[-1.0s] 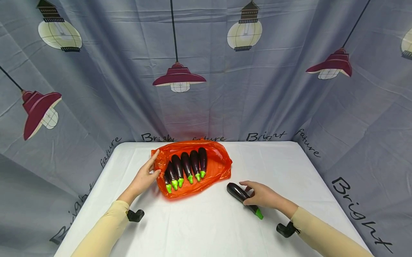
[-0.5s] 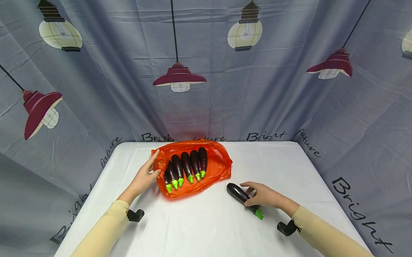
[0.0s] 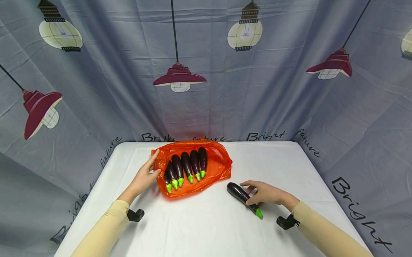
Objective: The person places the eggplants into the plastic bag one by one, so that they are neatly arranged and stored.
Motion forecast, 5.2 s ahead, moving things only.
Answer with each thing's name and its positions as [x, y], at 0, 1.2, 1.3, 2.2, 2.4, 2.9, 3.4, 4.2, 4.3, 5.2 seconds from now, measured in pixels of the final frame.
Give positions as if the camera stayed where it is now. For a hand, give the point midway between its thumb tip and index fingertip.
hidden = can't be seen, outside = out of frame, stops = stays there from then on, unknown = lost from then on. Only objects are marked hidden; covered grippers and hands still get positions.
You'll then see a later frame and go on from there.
dark purple eggplant with green stem: [243, 198] [244, 198] [244, 198] [244, 198] [244, 198] [244, 198] [244, 196] [244, 188] [243, 187] [234, 175]
right hand: [247, 196] [247, 197] [247, 197] [247, 197] [247, 197] [247, 197] [248, 196] [248, 187] [248, 186] [239, 174]

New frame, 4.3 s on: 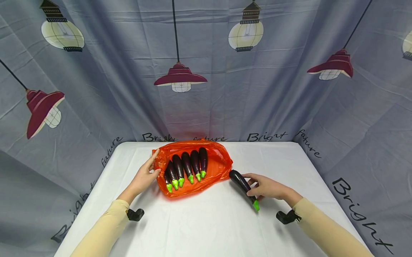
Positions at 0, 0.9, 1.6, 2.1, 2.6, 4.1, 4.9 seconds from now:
dark purple eggplant with green stem: [243, 187] [235, 175] [226, 167] [220, 166] [215, 163] [211, 160] [212, 160]
right hand: [248, 186] [240, 174] [231, 168] [224, 165] [220, 162] [216, 159] [217, 159]

